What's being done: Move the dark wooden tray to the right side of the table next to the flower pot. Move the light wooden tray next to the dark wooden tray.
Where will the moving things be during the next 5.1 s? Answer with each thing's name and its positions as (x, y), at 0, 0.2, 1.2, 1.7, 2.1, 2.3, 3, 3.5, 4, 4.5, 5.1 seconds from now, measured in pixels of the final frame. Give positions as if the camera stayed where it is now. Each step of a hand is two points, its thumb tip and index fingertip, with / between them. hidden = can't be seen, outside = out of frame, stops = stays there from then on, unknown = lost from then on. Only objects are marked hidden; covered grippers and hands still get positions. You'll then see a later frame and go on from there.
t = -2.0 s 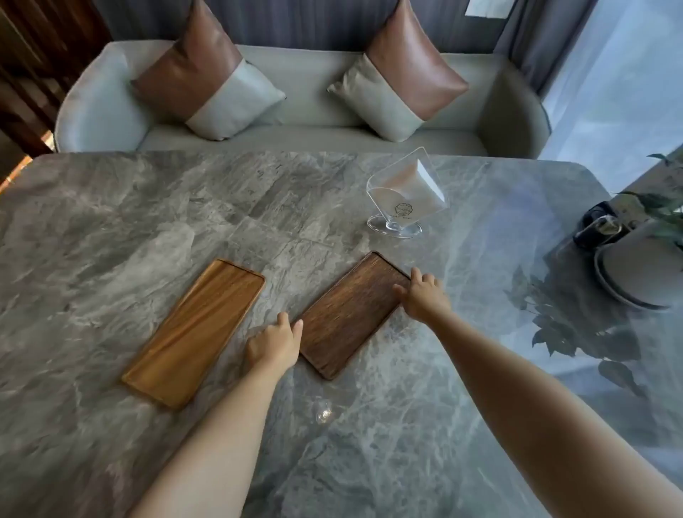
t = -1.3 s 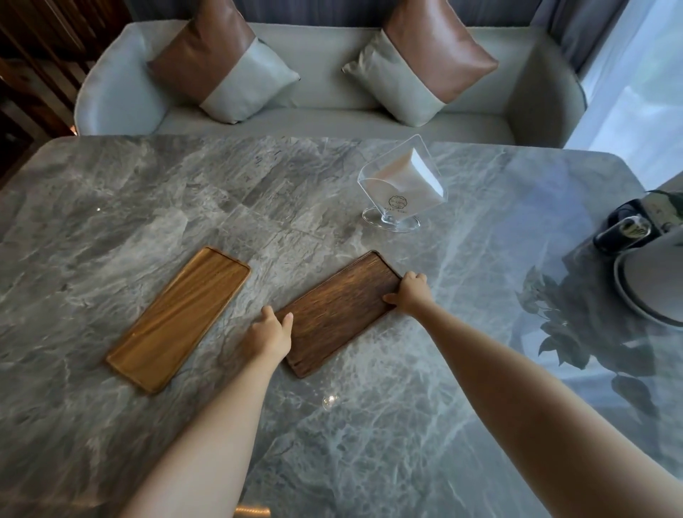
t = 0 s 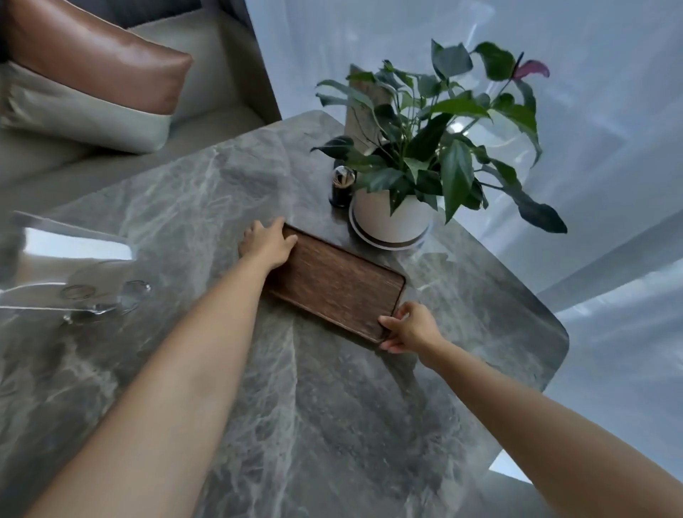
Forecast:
dark wooden tray: (333, 284) (345, 277) (346, 266) stops
light wooden tray: outside outside outside outside outside outside outside outside outside (165, 391) (283, 325)
left hand: (294, 233)/(279, 218) (313, 221)/(301, 208) (314, 237)/(303, 209) (197, 318)/(174, 278) outside outside outside outside outside (68, 379)/(66, 360) (232, 274)/(226, 250)
right hand: (382, 318)/(396, 318) (385, 313)/(396, 317) (386, 295)/(396, 311) (259, 314)/(296, 264) outside outside outside outside (18, 482)/(60, 451) (250, 375)/(259, 391) (335, 360)/(336, 374)

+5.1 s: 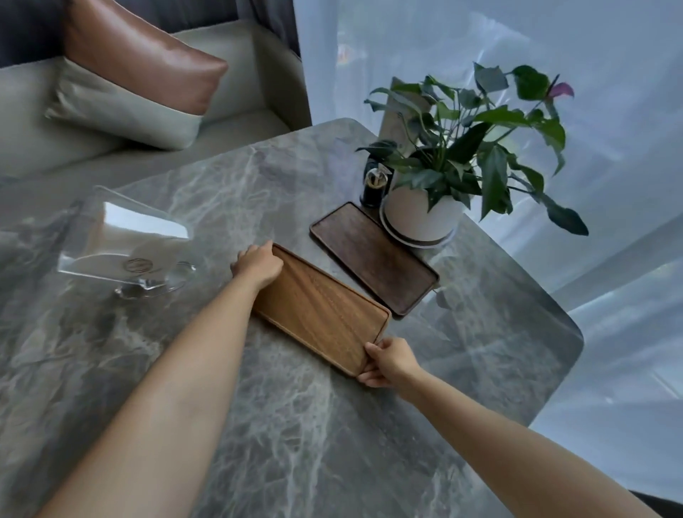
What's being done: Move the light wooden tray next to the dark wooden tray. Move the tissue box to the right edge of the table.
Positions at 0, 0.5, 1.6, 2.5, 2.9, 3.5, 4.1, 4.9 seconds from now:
light wooden tray: (318, 310) (335, 301) (325, 295) stops
clear acrylic tissue holder: (128, 246) (128, 246) (128, 246) (133, 244) (159, 266) (357, 214) (573, 272) (588, 299)
left hand: (273, 259)/(267, 238) (304, 249)/(295, 230) (132, 256)/(82, 201) (120, 258)/(79, 220) (141, 282)/(107, 243) (344, 229)/(318, 169) (568, 276)/(553, 225) (584, 298)/(574, 251)
right hand: (368, 344)/(371, 356) (370, 344)/(370, 356) (194, 246)/(223, 179) (154, 249)/(159, 203) (177, 275)/(185, 230) (380, 232)/(402, 179) (599, 295)/(626, 263) (611, 323)/(637, 297)

